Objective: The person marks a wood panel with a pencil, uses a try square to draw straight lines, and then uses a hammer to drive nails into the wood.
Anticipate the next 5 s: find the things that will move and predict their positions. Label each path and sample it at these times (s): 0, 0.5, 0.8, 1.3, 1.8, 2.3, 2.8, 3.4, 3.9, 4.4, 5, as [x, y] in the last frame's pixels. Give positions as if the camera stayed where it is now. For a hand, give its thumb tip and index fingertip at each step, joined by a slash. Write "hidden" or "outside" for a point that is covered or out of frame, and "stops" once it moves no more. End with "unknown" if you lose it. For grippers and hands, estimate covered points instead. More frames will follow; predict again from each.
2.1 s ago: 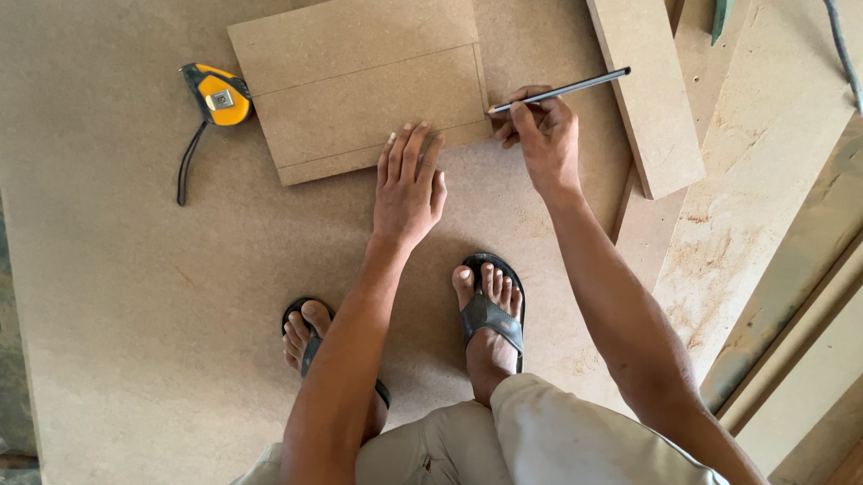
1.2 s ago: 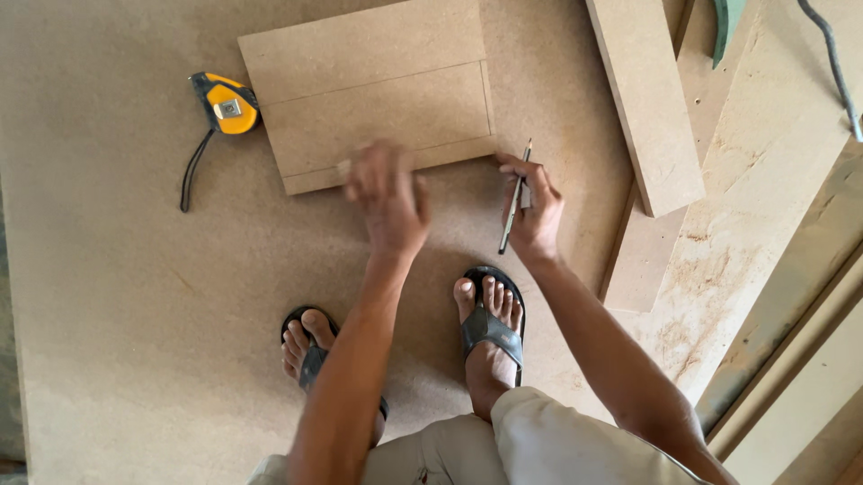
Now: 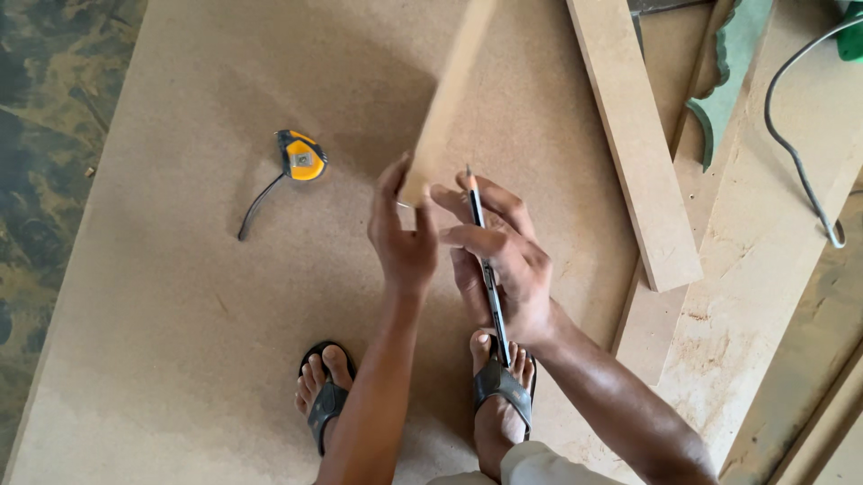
pencil-marked MDF panel: [445, 101] [365, 94] [358, 96] [377, 96] [362, 102] [410, 87] [420, 69] [413, 65] [411, 69] [420, 95] [425, 84]
black and silver pencil: [488, 265] [556, 234] [574, 228] [569, 231] [532, 226] [585, 113] [654, 96] [718, 142] [638, 103] [610, 112] [797, 202]
black try square: hidden hidden hidden hidden hidden outside outside outside outside [622, 49] hidden
long pale MDF strip: [630, 128] [630, 128] [630, 128] [630, 128] [630, 128] [630, 128] [631, 58] [711, 61] [747, 65] stops
left hand: [425, 187]/[405, 160] [363, 159]/[362, 152] [354, 164]/[352, 154] [373, 170]/[368, 157] [358, 169]/[355, 165] [492, 162]/[507, 176] [473, 78]/[452, 12] [450, 76]/outside [431, 73]/outside [436, 89]/[430, 12] [439, 65]/[414, 32]
right hand: [473, 231]/[458, 233] [536, 204]/[525, 195] [555, 195]/[545, 188] [554, 201]/[544, 192] [522, 193]/[517, 180] [541, 75]/[558, 42] [592, 111]/[687, 56] [663, 148]/[724, 122] [622, 121]/[643, 93] [579, 125]/[619, 102] [730, 112]/[712, 79]

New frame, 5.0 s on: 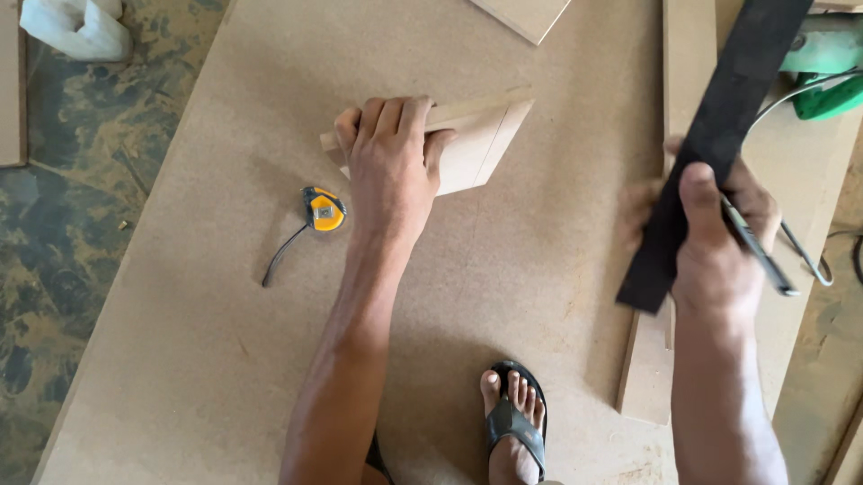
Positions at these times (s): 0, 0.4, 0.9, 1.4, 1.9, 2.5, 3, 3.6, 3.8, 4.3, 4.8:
black and silver pencil: [752, 242] [633, 260] [573, 281] [591, 216] [575, 201] [578, 205] [568, 203] [578, 210] [573, 204] [574, 211] [586, 211]
black try square: [728, 108] [581, 144] [520, 164] [511, 160] [516, 168] [518, 173] [514, 173] [511, 172] [507, 175] stops
left hand: [448, 135]/[427, 110] [442, 131]/[356, 19] [457, 141]/[419, 74] [444, 111]/[420, 69] [447, 107]/[421, 60] [452, 115]/[421, 70] [452, 120]/[422, 73] stops
right hand: [689, 171]/[672, 145] [576, 206]/[535, 214] [522, 232]/[481, 240] [583, 194]/[584, 148] [565, 187]/[560, 161] [564, 188]/[560, 169] [555, 184]/[552, 163] [571, 197]/[558, 169] [565, 188]/[552, 164] [569, 191]/[550, 173] [584, 206]/[563, 180]

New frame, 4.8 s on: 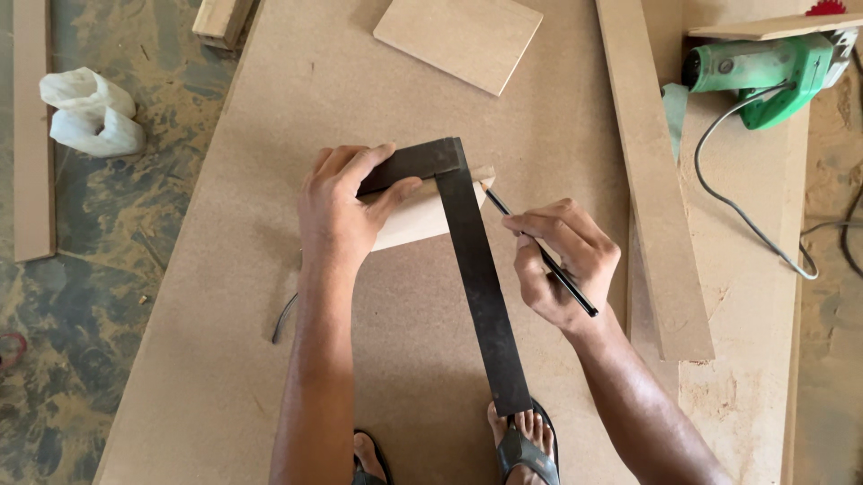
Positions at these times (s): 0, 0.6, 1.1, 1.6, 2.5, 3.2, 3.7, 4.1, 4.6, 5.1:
pencil-marked MDF panel: [411, 216] [411, 216] [414, 219] [415, 224] [410, 212] [419, 210] [193, 327] [187, 429] [268, 341] [298, 288]
black and silver pencil: [538, 248] [545, 273] [525, 246] [494, 334] [592, 270] [553, 261] [528, 268] [347, 260] [424, 239] [502, 254]
black try square: [464, 224] [466, 225] [467, 228] [463, 240] [548, 213] [540, 212] stops
yellow tape measure: [316, 265] [316, 265] [316, 265] [316, 265] [316, 265] [316, 265] [316, 265] [316, 265] [422, 240] [430, 253]
left hand: [418, 184]/[388, 151] [420, 187]/[389, 154] [421, 187]/[389, 155] [421, 175]/[373, 172] [399, 147]/[372, 136] [405, 218]/[386, 203] [179, 377]/[183, 376] outside/[216, 467] [295, 391]/[318, 385] [335, 337]/[356, 339]
right hand: [536, 243]/[514, 224] [531, 251]/[514, 245] [525, 231]/[506, 217] [485, 322]/[452, 332] [560, 270]/[574, 251] [524, 267]/[532, 246] [499, 275]/[499, 260] [343, 296]/[322, 262] [421, 259]/[410, 235] [525, 265]/[494, 236]

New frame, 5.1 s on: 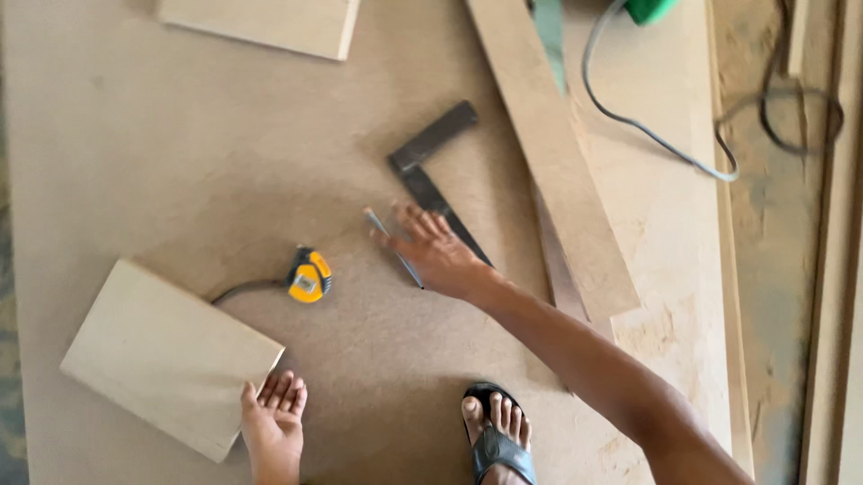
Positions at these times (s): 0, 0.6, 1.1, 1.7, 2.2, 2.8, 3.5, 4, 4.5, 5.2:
pencil-marked MDF panel: [173, 358] [164, 339] stops
black and silver pencil: [395, 248] [373, 252] stops
long pale MDF strip: [546, 135] [531, 122] [777, 166] outside [861, 282] stops
long darker MDF strip: [560, 263] [560, 263] [560, 263] [560, 263] [560, 263] [560, 263] [560, 263] [560, 263] [560, 263] [684, 174]
green scalloped template: [549, 38] [549, 38] [526, 55] [628, 207] [760, 312] [855, 325] stops
green circular saw with wooden base: [647, 9] [647, 9] [647, 9] [647, 9] [647, 9] [647, 9] [848, 4] [834, 151] [807, 163] [807, 163]
left hand: [249, 385]/[278, 375] [449, 208]/[449, 230] [543, 129]/[529, 76] [629, 279]/[655, 238] [745, 397]/[777, 354] [641, 173]/[629, 150] [658, 179]/[650, 138] [649, 179]/[635, 145] [655, 164]/[648, 134] [693, 253]/[663, 231]
right hand: [421, 255]/[373, 237] [561, 285]/[615, 235] [737, 411]/[837, 384] outside [802, 344]/[809, 324] [727, 113]/[738, 96] outside outside/[858, 171] [613, 316]/[631, 271] [712, 428]/[756, 412]

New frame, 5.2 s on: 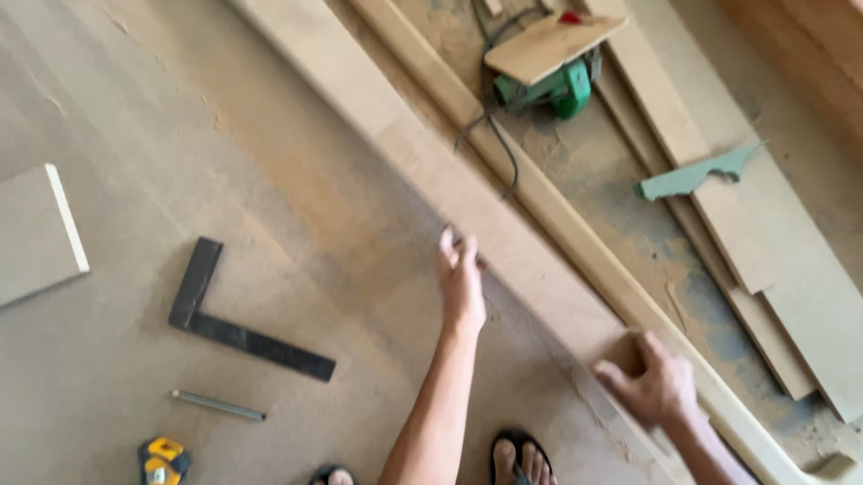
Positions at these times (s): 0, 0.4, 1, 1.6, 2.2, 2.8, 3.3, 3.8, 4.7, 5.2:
black try square: [227, 334] [227, 334] [227, 334] [236, 335] [602, 374] outside outside outside stops
long darker MDF strip: [425, 175] [505, 185] hidden hidden [480, 238] stops
left hand: [467, 239]/[449, 227] [398, 273]/[414, 289] [344, 319]/[376, 320] [192, 465]/[205, 427] [545, 322]/[558, 319] outside/[668, 458] [678, 480]/[670, 454] [646, 461]/[649, 441] outside unknown
right hand: [589, 371]/[622, 328] [608, 291]/[626, 291] [491, 315]/[474, 298] [310, 353]/[301, 326] [640, 450]/[662, 450] outside outside [724, 450]/[752, 451] outside outside

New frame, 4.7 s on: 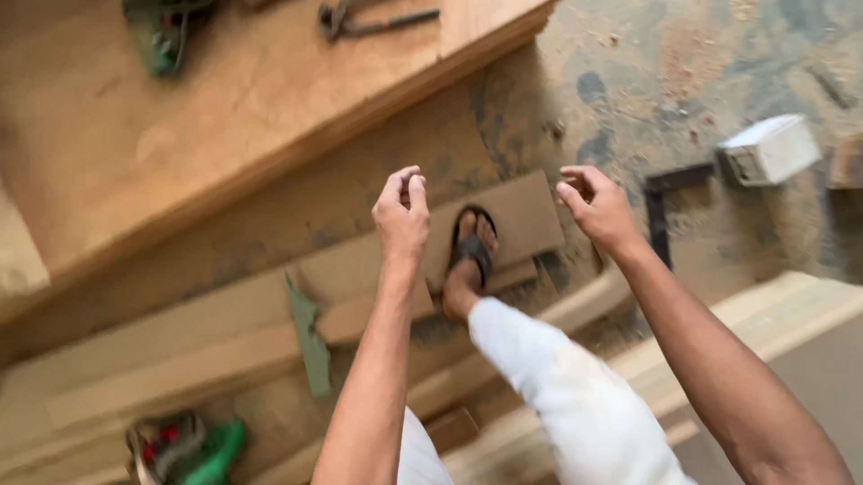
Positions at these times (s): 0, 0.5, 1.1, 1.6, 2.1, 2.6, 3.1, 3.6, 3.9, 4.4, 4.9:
wooden-handled hammer: hidden hidden [633, 208] outside outside outside outside outside outside stops
right hand: [561, 189]/[562, 176] [598, 250]/[598, 245] outside outside outside outside outside outside outside outside outside

